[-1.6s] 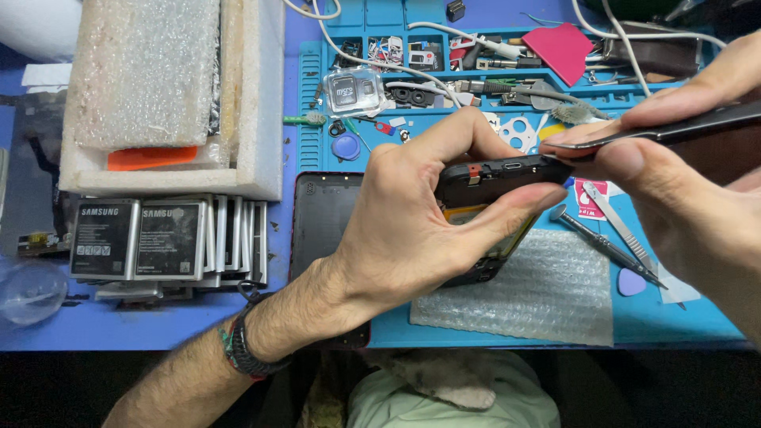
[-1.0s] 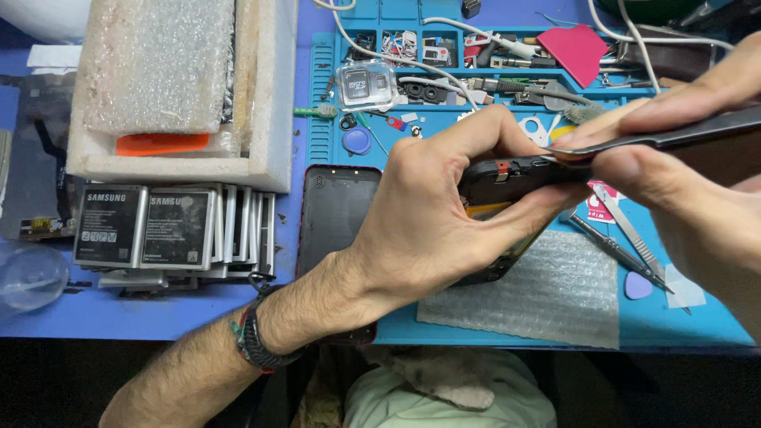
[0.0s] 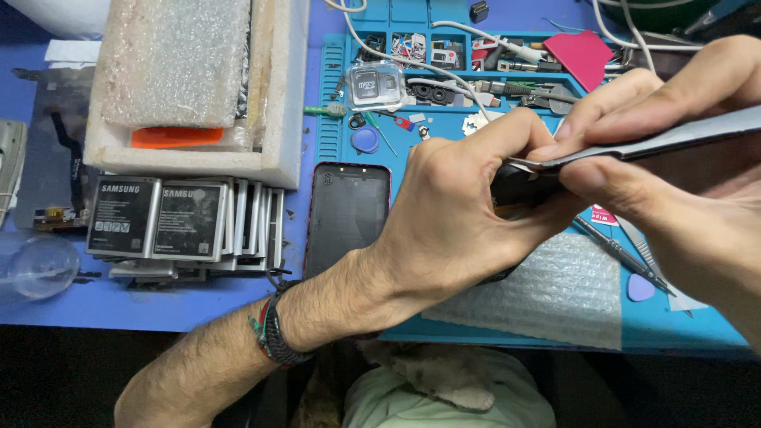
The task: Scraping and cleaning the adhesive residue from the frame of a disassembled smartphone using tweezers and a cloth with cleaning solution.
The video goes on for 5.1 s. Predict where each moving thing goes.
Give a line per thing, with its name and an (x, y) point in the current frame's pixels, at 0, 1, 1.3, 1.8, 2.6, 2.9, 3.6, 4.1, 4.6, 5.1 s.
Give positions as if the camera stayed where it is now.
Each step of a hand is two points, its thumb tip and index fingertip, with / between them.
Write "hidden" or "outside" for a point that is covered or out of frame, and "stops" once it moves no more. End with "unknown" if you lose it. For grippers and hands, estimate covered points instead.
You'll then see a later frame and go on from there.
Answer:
disassembled black smartphone: (526, 190) (597, 210) (594, 218) (554, 237) (548, 237) (549, 239) stops
black curved tweezers: (654, 143) (713, 155) (736, 201) (706, 215) (694, 216) (691, 214) (688, 214) stops
left hand: (594, 194)/(545, 178) (596, 242)/(565, 212) (578, 247)/(596, 187) (535, 254)/(541, 220) (535, 254)/(534, 226) stops
right hand: (584, 164)/(622, 123) (707, 158)/(699, 143) (719, 203)/(727, 183) (651, 224)/(664, 208) (624, 221)/(653, 211) (634, 218)/(660, 206) (634, 215)/(654, 205) (640, 216)/(659, 203) (632, 214)/(656, 200) (634, 209)/(658, 195)

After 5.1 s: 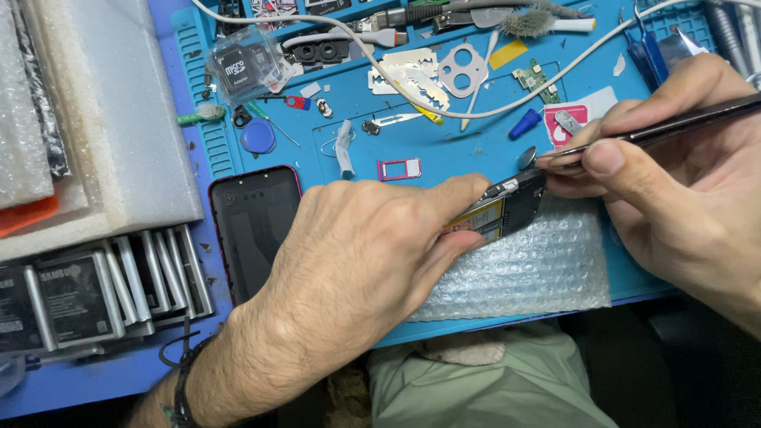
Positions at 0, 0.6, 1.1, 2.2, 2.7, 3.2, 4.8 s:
disassembled black smartphone: (493, 212) (496, 210) (491, 211) (494, 203) (499, 201) (503, 202) (480, 195)
black curved tweezers: (660, 131) (646, 132) (668, 140) hidden hidden (497, 266) hidden
left hand: (474, 237)/(463, 203) (475, 238)/(461, 209) (473, 237)/(462, 206) (476, 243)/(437, 224) (481, 245)/(438, 225) (481, 243)/(437, 221) (498, 241)/(473, 213)
right hand: (591, 144)/(623, 116) (592, 146)/(625, 118) (584, 145)/(610, 125) (558, 158)/(600, 131) (543, 173)/(588, 152) (527, 189)/(564, 164) unknown

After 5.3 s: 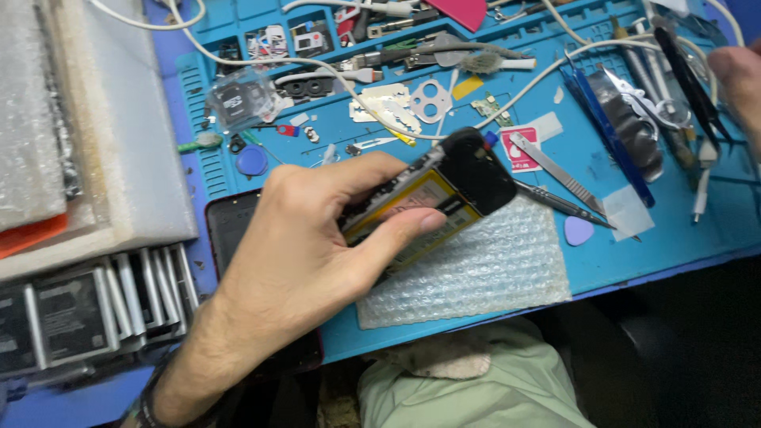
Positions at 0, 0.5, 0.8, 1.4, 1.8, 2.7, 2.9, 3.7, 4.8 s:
disassembled black smartphone: (426, 200) (421, 230) (421, 249) (431, 263) (465, 265) (449, 278) stops
stained beige cloth: (442, 357) (442, 357) (442, 357) (442, 357) (442, 357) (450, 382) (468, 354) outside outside
left hand: (434, 216)/(415, 202) (415, 255)/(414, 224) (420, 281)/(410, 250) (434, 289)/(422, 252) (480, 273)/(464, 226) (438, 389)/(439, 379) (435, 411)/(408, 389) outside outside
right hand: (706, 64)/(693, 71) (568, 215)/(576, 200) (590, 200)/(608, 191) (699, 225)/(716, 211) (455, 358)/(432, 321) (502, 324)/(490, 311) (577, 299)/(562, 290) (434, 397)/(405, 357) outside/(416, 420)

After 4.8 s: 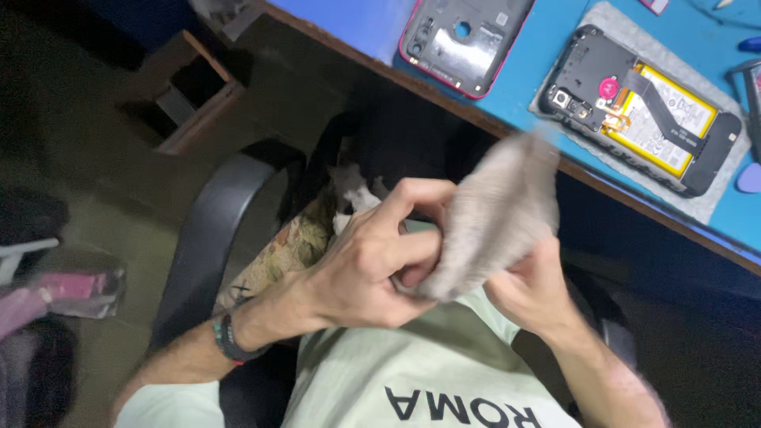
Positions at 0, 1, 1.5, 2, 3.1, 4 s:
stained beige cloth: (493, 220) (517, 254) (400, 291) (325, 188) (353, 183) (350, 181)
clear spray bottle: outside outside outside hidden (441, 231) (433, 228)
left hand: (442, 279)/(393, 280) (526, 334)/(457, 291) (400, 371)/(350, 319) (248, 175)/(327, 132) (294, 172)/(379, 119) (290, 173)/(378, 123)
right hand: (481, 245)/(488, 228) (533, 193)/(536, 171) unknown

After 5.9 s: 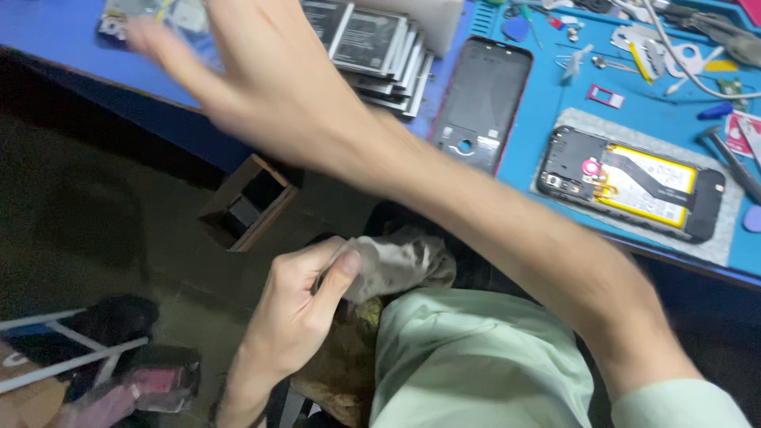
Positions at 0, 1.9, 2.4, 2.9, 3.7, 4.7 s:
disassembled black smartphone: (630, 183) (670, 168) (708, 169) (701, 159) stops
stained beige cloth: (392, 264) hidden outside (753, 240) (734, 237) (695, 209)
left hand: (354, 256)/(335, 292) (661, 225)/(677, 126) (701, 176)/(694, 150) (690, 176)/(679, 152) (678, 162)/(677, 154) (673, 143)/(720, 108)

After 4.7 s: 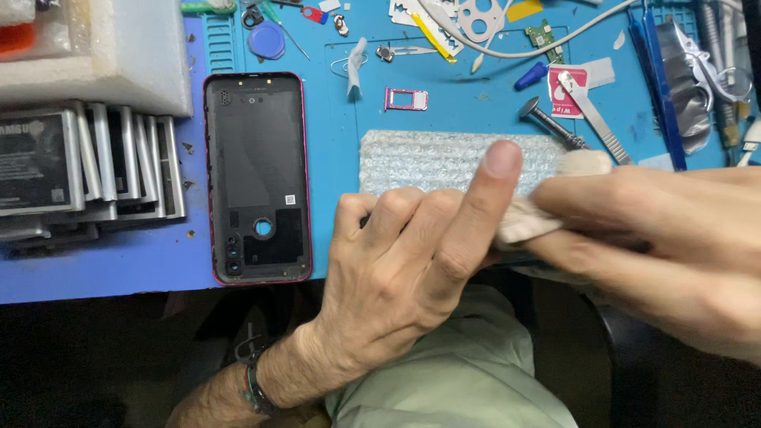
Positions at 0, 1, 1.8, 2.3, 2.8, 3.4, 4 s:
disassembled black smartphone: (492, 252) (499, 205) (473, 200) (502, 206) (577, 213) (624, 165) (619, 173)
stained beige cloth: (541, 220) (620, 207) (553, 181) (585, 196) (611, 218) (600, 194) (606, 180)
left hand: (474, 199)/(500, 164) (455, 222)/(386, 89) (453, 185)/(442, 165) (491, 214)/(486, 187) (629, 232)/(627, 171) (642, 192)/(624, 158) (633, 206)/(631, 146)
right hand: (603, 275)/(575, 210) (612, 208)/(611, 183) (570, 199)/(536, 185) (585, 234)/(564, 199) (602, 244)/(594, 219) (603, 181)/(604, 186) (614, 177)/(627, 225)

